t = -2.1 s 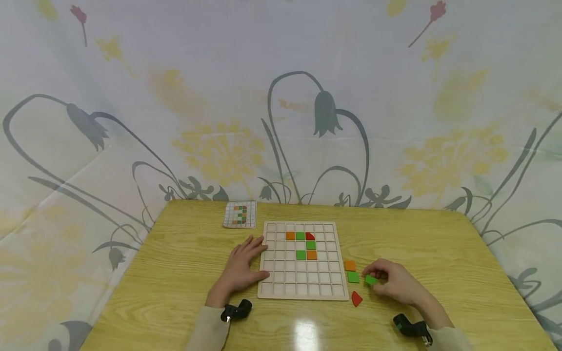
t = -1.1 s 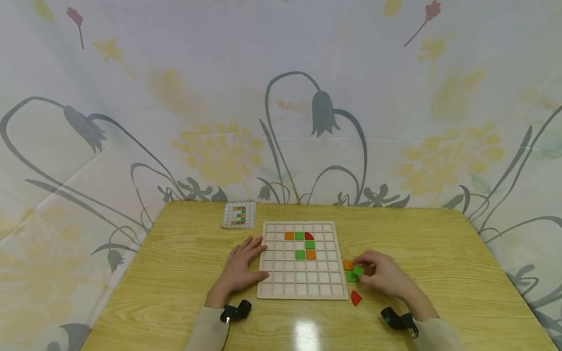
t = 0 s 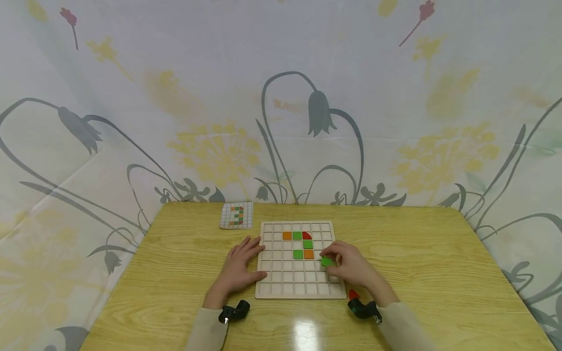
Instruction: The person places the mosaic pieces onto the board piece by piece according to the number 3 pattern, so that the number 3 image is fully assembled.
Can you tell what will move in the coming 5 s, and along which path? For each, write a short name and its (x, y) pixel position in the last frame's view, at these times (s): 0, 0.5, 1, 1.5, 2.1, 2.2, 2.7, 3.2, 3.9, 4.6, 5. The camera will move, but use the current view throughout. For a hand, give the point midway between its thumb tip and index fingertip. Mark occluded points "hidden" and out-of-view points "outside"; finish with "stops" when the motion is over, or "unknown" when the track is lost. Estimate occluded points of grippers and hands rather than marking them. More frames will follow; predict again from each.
green square tile: (327, 262) (318, 260) (312, 263) stops
right hand: (326, 263) (318, 261) (312, 262) (312, 264) (316, 266) (316, 266) (316, 266) (314, 266) (315, 264) (325, 262) (337, 267)

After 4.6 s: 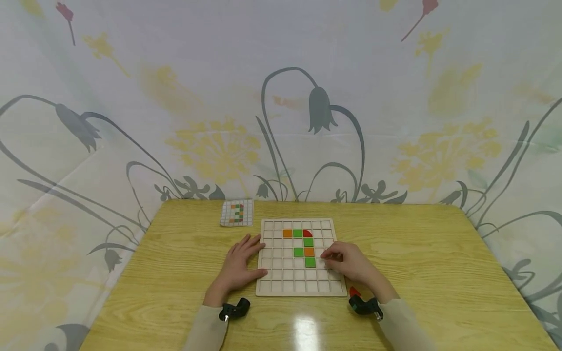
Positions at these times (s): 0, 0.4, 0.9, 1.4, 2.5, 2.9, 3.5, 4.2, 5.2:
red quarter-circle tile: (354, 292) (354, 292) (354, 292) (354, 292) (355, 293) (355, 289) (345, 275) (326, 273) (312, 274)
right hand: (325, 260) (337, 265) (346, 279) (348, 287) (349, 294) (351, 290) (343, 277) (326, 274) (314, 275)

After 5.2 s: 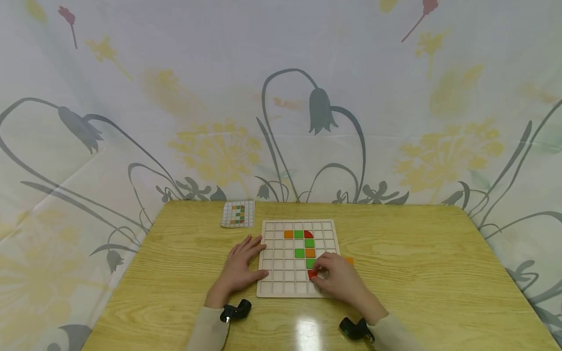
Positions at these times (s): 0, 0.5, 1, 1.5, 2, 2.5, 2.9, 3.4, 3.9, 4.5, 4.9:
right hand: (315, 276) (315, 277) (316, 274) (316, 274) (317, 273) (316, 273) (317, 270) (324, 265) (342, 250) (351, 263) (351, 273)

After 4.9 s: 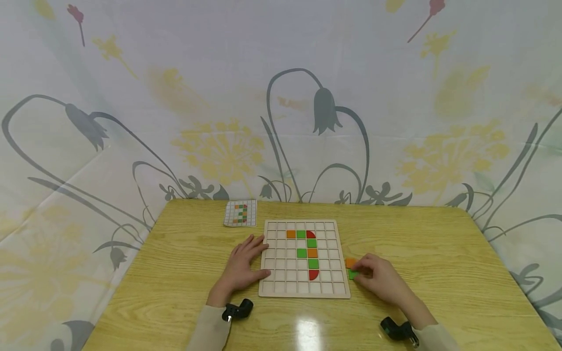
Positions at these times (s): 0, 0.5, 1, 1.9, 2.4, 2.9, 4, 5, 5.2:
green square tile: (354, 275) (356, 278) (357, 279) (359, 275) (355, 271) (345, 268) (319, 268) (303, 274) (303, 274)
right hand: (353, 273) (353, 277) (355, 279) (356, 274) (351, 272) (342, 268) (319, 270) (302, 274) (301, 274)

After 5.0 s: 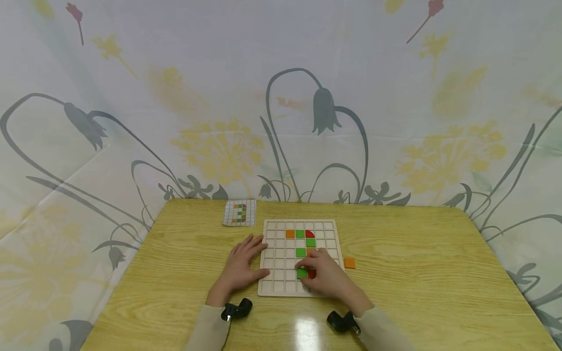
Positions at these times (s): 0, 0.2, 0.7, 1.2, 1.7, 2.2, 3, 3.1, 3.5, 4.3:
right hand: (301, 273) (300, 274) (301, 274) (303, 273) (304, 271) (310, 269) (342, 264) (346, 264) stops

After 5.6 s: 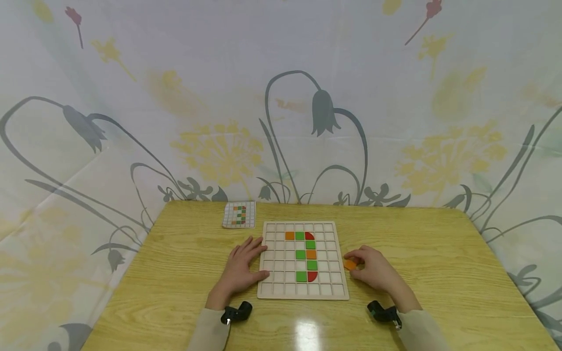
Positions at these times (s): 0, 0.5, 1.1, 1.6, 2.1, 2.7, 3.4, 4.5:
orange square tile: (350, 264) (350, 263) (353, 261) (346, 260) (332, 259) (312, 262) (294, 271) (290, 277)
right hand: (349, 265) (350, 265) (351, 261) (343, 259) (330, 259) (311, 262) (294, 270) (292, 276)

